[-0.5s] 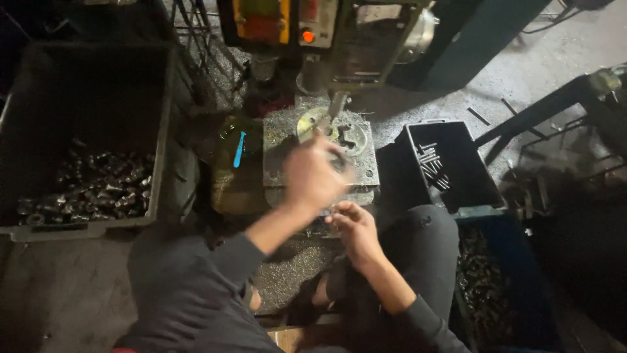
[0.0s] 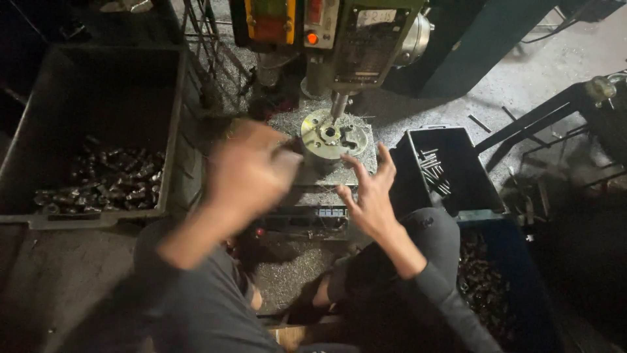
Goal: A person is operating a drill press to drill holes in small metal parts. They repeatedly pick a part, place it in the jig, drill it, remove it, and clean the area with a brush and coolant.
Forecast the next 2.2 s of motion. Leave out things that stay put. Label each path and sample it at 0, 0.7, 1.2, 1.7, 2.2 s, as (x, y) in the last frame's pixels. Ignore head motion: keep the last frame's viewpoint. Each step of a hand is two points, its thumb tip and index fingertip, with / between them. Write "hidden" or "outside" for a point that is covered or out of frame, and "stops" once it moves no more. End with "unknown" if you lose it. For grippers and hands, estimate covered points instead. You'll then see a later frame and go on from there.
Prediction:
small dark metal part: hidden hidden hidden (171, 129) (314, 131)
left hand: (289, 162)/(288, 143) (100, 169)/(95, 175) (107, 174)/(98, 170) (187, 143)/(180, 126) (318, 142)/(319, 121)
right hand: (335, 186)/(341, 158) (414, 134)/(406, 117) (352, 152)/(347, 131) (330, 168)/(336, 123) (346, 149)/(365, 121)

